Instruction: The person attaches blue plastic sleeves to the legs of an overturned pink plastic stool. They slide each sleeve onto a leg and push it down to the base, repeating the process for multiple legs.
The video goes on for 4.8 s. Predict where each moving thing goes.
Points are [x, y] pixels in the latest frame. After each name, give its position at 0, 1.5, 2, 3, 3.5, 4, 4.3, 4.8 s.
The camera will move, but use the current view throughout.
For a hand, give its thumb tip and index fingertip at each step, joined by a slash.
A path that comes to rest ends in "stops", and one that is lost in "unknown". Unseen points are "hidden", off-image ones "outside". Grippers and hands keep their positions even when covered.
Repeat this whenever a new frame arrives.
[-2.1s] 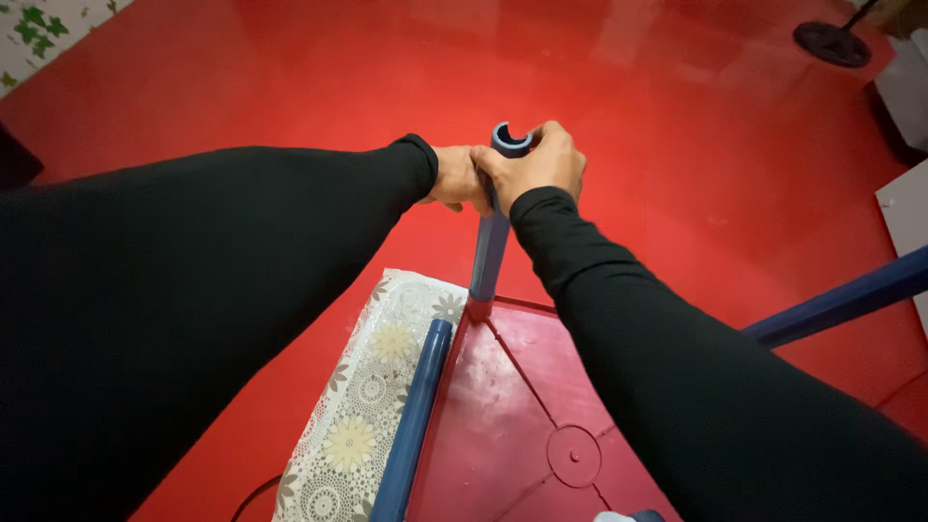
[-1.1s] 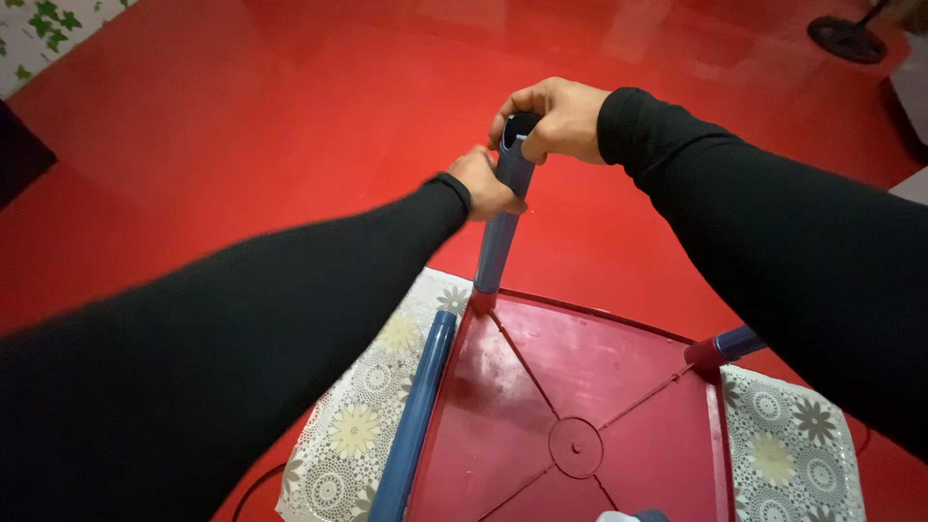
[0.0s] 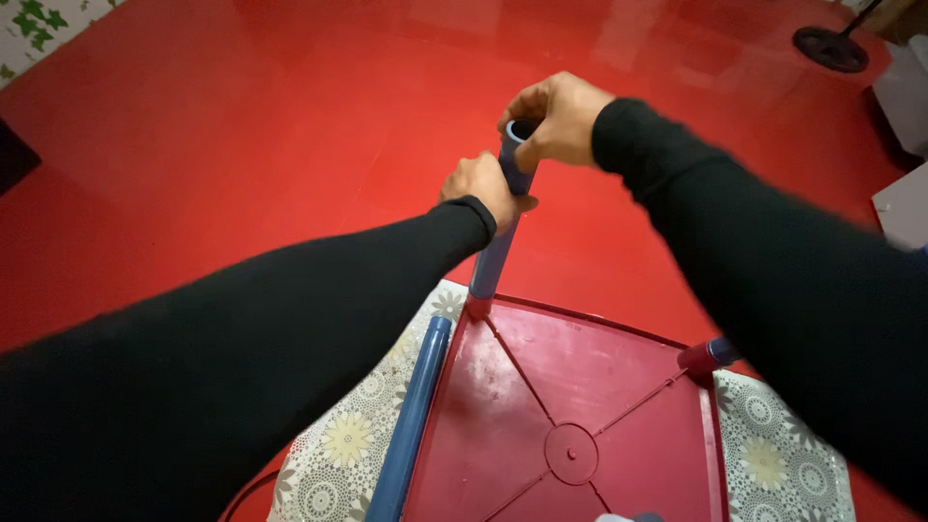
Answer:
left hand: [531, 206]/[492, 182] [536, 221]/[492, 176] [520, 232]/[519, 191] [540, 218]/[486, 196] [515, 226]/[514, 198] [496, 228]/[492, 219] [520, 226]/[511, 189] [537, 209]/[488, 195]
right hand: [520, 164]/[507, 128] [530, 170]/[512, 135] [534, 166]/[507, 127] [533, 171]/[509, 141] [534, 168]/[510, 122] [494, 166]/[554, 149] [504, 166]/[528, 131] [551, 166]/[504, 141]

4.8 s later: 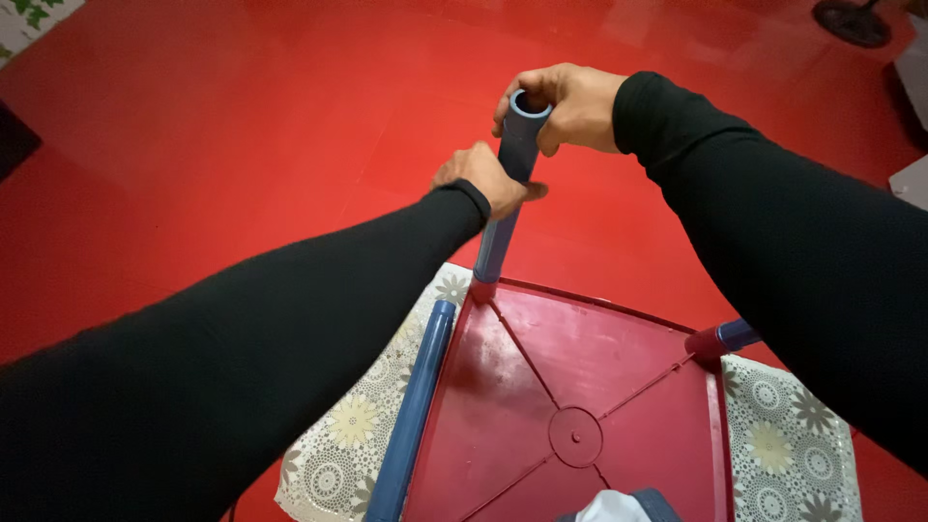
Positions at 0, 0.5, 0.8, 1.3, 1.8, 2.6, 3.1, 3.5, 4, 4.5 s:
blue plastic tube leg: [508, 197] [496, 209] [498, 216] [503, 203] [496, 209] [501, 205] [499, 205] [497, 213] [497, 203] [500, 205]
left hand: [538, 196]/[487, 180] [496, 216]/[517, 200] [500, 220]/[513, 209] [530, 213]/[484, 174] [496, 220]/[504, 205] [528, 210]/[493, 193] [499, 228]/[509, 203] [492, 234]/[497, 223] [515, 224]/[475, 185] [493, 230]/[513, 195]
right hand: [554, 151]/[505, 123] [483, 161]/[548, 135] [489, 162]/[539, 151] [544, 169]/[502, 144] [497, 175]/[518, 128] [523, 167]/[501, 138] [504, 162]/[509, 117] [478, 163]/[537, 153] [538, 184]/[523, 188] [503, 170]/[527, 113]

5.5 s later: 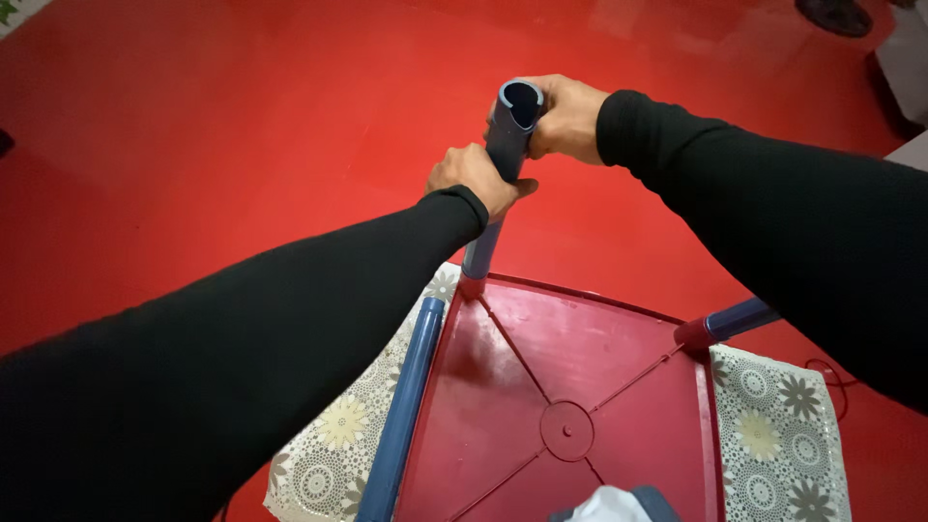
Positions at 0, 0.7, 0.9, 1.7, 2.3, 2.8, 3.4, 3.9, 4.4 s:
left hand: [535, 189]/[491, 189] [487, 211]/[504, 200] [489, 210]/[494, 199] [550, 183]/[494, 177] [493, 212]/[502, 199] [517, 212]/[506, 180] [503, 220]/[503, 169] [476, 217]/[471, 209] [509, 208]/[507, 177]
right hand: [531, 155]/[501, 129] [486, 150]/[549, 100] [481, 152]/[551, 136] [552, 150]/[502, 120] [478, 153]/[541, 124] [504, 147]/[520, 122] [524, 157]/[499, 128] [472, 154]/[546, 142] [494, 140]/[523, 117]

